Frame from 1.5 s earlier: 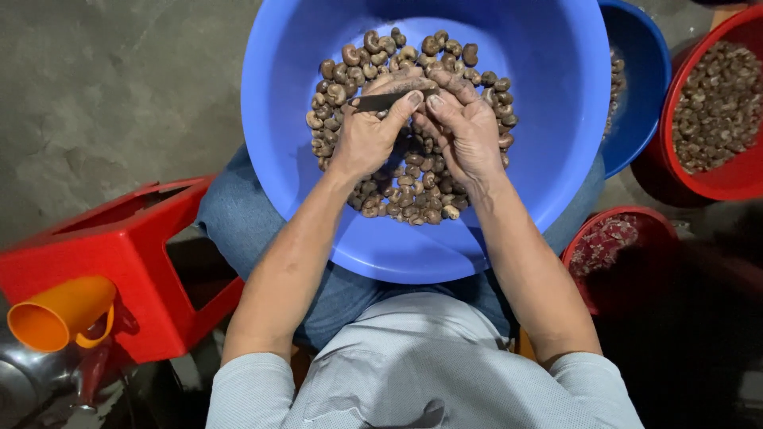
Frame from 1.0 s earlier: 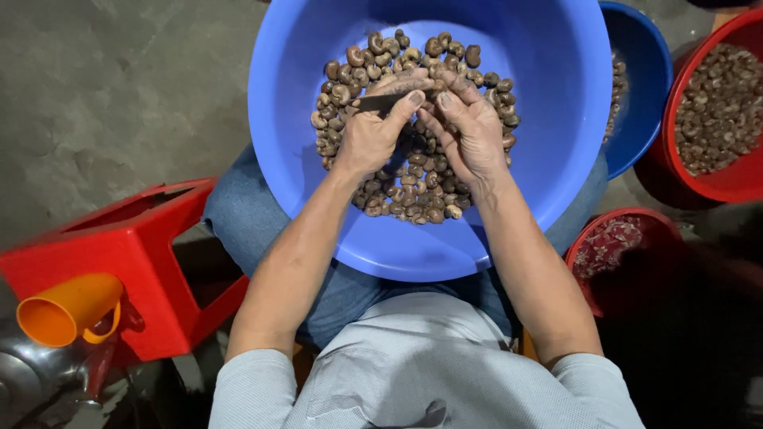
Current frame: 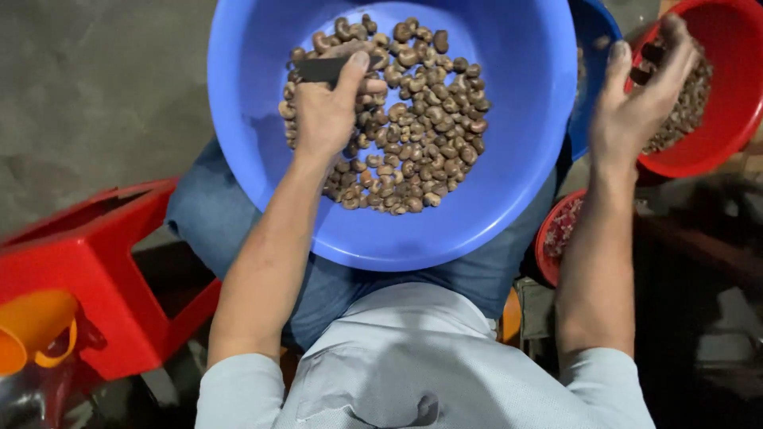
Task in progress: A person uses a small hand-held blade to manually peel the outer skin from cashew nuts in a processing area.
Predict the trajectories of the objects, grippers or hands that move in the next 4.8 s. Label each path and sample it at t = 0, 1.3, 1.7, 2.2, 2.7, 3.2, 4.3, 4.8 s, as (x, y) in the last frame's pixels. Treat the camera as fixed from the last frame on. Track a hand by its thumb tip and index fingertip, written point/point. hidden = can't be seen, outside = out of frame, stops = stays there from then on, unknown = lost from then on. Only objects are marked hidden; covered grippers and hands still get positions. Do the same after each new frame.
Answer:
small black peeling blade: (327, 69) (352, 80) (357, 86) (361, 89) (351, 81) (355, 86) (344, 72) (350, 72)
left hand: (361, 62)/(365, 47) (382, 77)/(389, 59) (388, 87)/(394, 69) (390, 91)/(396, 72) (384, 80)/(390, 66) (390, 87)/(398, 67) (372, 68)/(378, 63) (379, 67)/(386, 75)
right hand: (624, 41)/(668, 17) (407, 83)/(408, 67) (402, 91)/(413, 69) (399, 92)/(415, 77) (405, 94)/(409, 66) (413, 90)/(403, 70) (455, 100)/(459, 78) (413, 90)/(413, 77)

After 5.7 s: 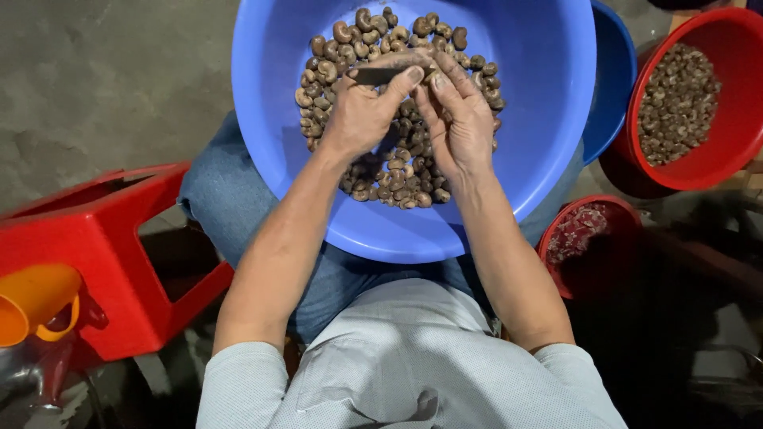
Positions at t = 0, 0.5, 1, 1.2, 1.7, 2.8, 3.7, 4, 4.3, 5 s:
small black peeling blade: (381, 76) (388, 82) (385, 82) (374, 73) (362, 70) (365, 79) (372, 74) (375, 72) (366, 68) (363, 99)
brown cashew nut: (430, 75) (434, 84) (465, 85) (613, 57) hidden hidden hidden hidden hidden hidden
brown cashew nut: hidden hidden hidden hidden hidden (413, 86) (425, 76) (461, 74) (633, 49) hidden
left hand: (415, 80)/(425, 58) (420, 91)/(427, 71) (414, 86)/(422, 73) (406, 70)/(414, 75) (393, 68)/(391, 57) (401, 81)/(399, 77) (400, 80)/(396, 86) (421, 69)/(409, 86) (401, 68)/(405, 60) (407, 73)/(396, 104)
right hand: (443, 81)/(440, 57) (433, 96)/(460, 48) (459, 88)/(472, 64) (599, 64)/(633, 37) (453, 119)/(437, 84) (420, 86)/(428, 78) (432, 80)/(429, 82) (469, 81)/(465, 80) (625, 60)/(648, 41) (417, 128)/(424, 113)

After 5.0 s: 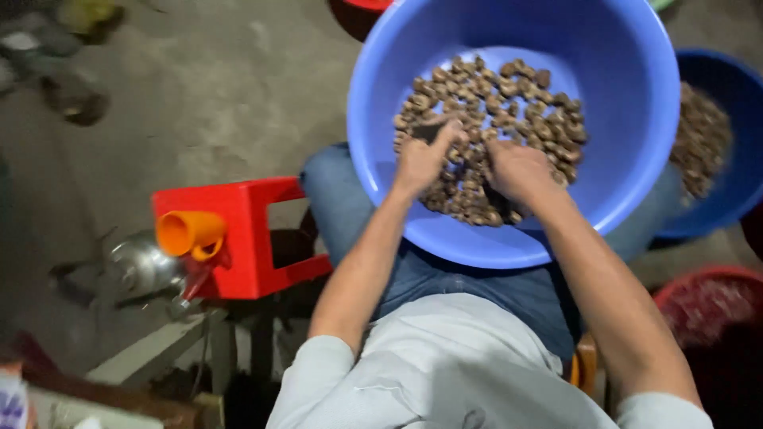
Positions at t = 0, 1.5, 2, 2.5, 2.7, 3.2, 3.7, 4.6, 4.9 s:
small black peeling blade: (429, 131) (438, 162) (430, 149) (411, 128) (411, 127) (407, 129) (423, 144) (416, 155) (417, 153)
left hand: (467, 111)/(459, 139) (466, 162)/(472, 153) (459, 152)/(469, 144) (438, 127)/(445, 123) (437, 126)/(443, 126) (432, 127)/(434, 120) (455, 136)/(462, 129) (453, 148)/(456, 141) (448, 146)/(456, 137)
right hand: (486, 167)/(496, 154) (486, 164)/(477, 143) (483, 160)/(483, 136) (674, 116)/(701, 99) (570, 107)/(582, 85) (468, 139)/(468, 140) (468, 142)/(475, 129) (454, 156)/(463, 143) (464, 152)/(462, 152)

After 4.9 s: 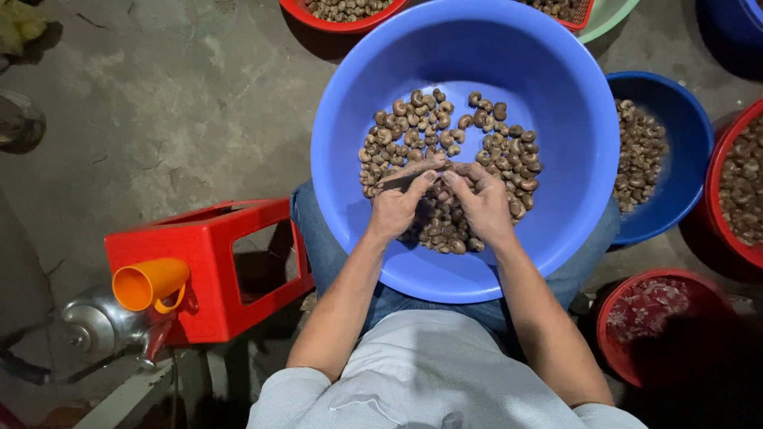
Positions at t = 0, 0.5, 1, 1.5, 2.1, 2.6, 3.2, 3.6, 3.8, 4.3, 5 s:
small black peeling blade: (403, 181) (384, 178) (385, 172) (390, 171) (395, 175) (397, 180) (393, 180) (395, 182) (392, 179) (386, 170) (422, 131)
brown cashew nut: (442, 170) (577, 139) hidden hidden hidden hidden hidden hidden hidden hidden hidden
brown cashew nut: hidden hidden hidden hidden (440, 164) (445, 166) (516, 154) hidden hidden hidden hidden
left hand: (434, 173)/(442, 163) (411, 169)/(414, 160) (413, 163)/(418, 155) (418, 157)/(429, 166) (423, 167)/(428, 158) (427, 170)/(434, 161) (421, 170)/(427, 164) (425, 175)/(427, 166) (424, 169)/(426, 159) (420, 162)/(423, 156) (431, 126)/(435, 121)
right hand: (450, 174)/(447, 173) (567, 149)/(577, 137) (468, 143)/(468, 125) (445, 167)/(450, 157) (445, 172)/(447, 155) (447, 174)/(449, 158) (507, 161)/(519, 154) (572, 212)/(579, 199) (470, 361)/(470, 372) unknown

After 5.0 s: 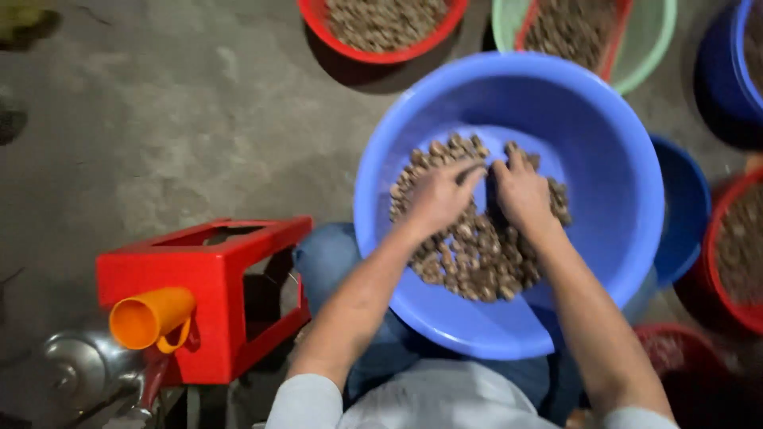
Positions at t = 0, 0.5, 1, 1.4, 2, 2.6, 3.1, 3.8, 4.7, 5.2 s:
small black peeling blade: (466, 174) (466, 186) (461, 189) (461, 190) (461, 183) (459, 179) (463, 179) (467, 184) (465, 182) (470, 189)
brown cashew nut: hidden (494, 189) (487, 195) (497, 192) (568, 197) hidden hidden hidden hidden hidden
left hand: (479, 172)/(479, 166) (488, 187)/(493, 181) (480, 188)/(491, 181) (499, 194)/(496, 189) (497, 184)/(499, 181) (489, 182)/(488, 182) (488, 175)/(486, 191) (495, 188)/(501, 185) (495, 184)/(499, 177) (504, 194)/(512, 186)
right hand: (504, 177)/(501, 168) (488, 191)/(491, 183) (495, 198)/(500, 192) (499, 195)/(499, 183) (559, 196)/(568, 191) (534, 179)/(542, 159) (497, 191)/(501, 184) (504, 196)/(504, 187) (509, 198)/(515, 183) (508, 201)/(517, 185)

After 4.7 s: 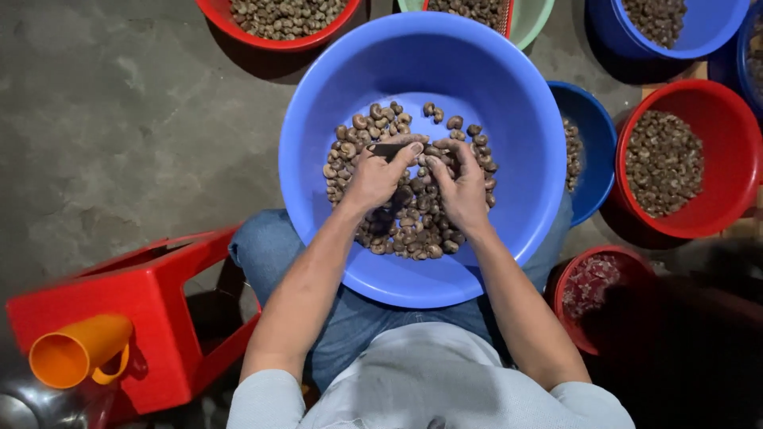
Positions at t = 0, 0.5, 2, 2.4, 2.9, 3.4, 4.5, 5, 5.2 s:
small black peeling blade: (390, 150) (392, 154) (386, 151) (390, 147) (389, 151) (388, 149) (351, 156) (336, 187) (383, 183)
brown cashew nut: hidden hidden hidden (425, 150) (428, 149) (423, 154) (501, 144) hidden hidden
left hand: (417, 146)/(422, 139) (425, 153)/(431, 144) (415, 144)/(416, 142) (418, 142)/(419, 136) (419, 146)/(420, 140) (417, 146)/(418, 143) (390, 148)/(394, 141) (362, 175)/(374, 172) (394, 186)/(393, 182)
right hand: (434, 157)/(437, 142) (434, 161)/(440, 144) (444, 148)/(447, 142) (429, 152)/(424, 148) (430, 153)/(431, 137) (425, 161)/(431, 137) (507, 146)/(506, 131) (487, 164)/(498, 136) (412, 199)/(413, 167)

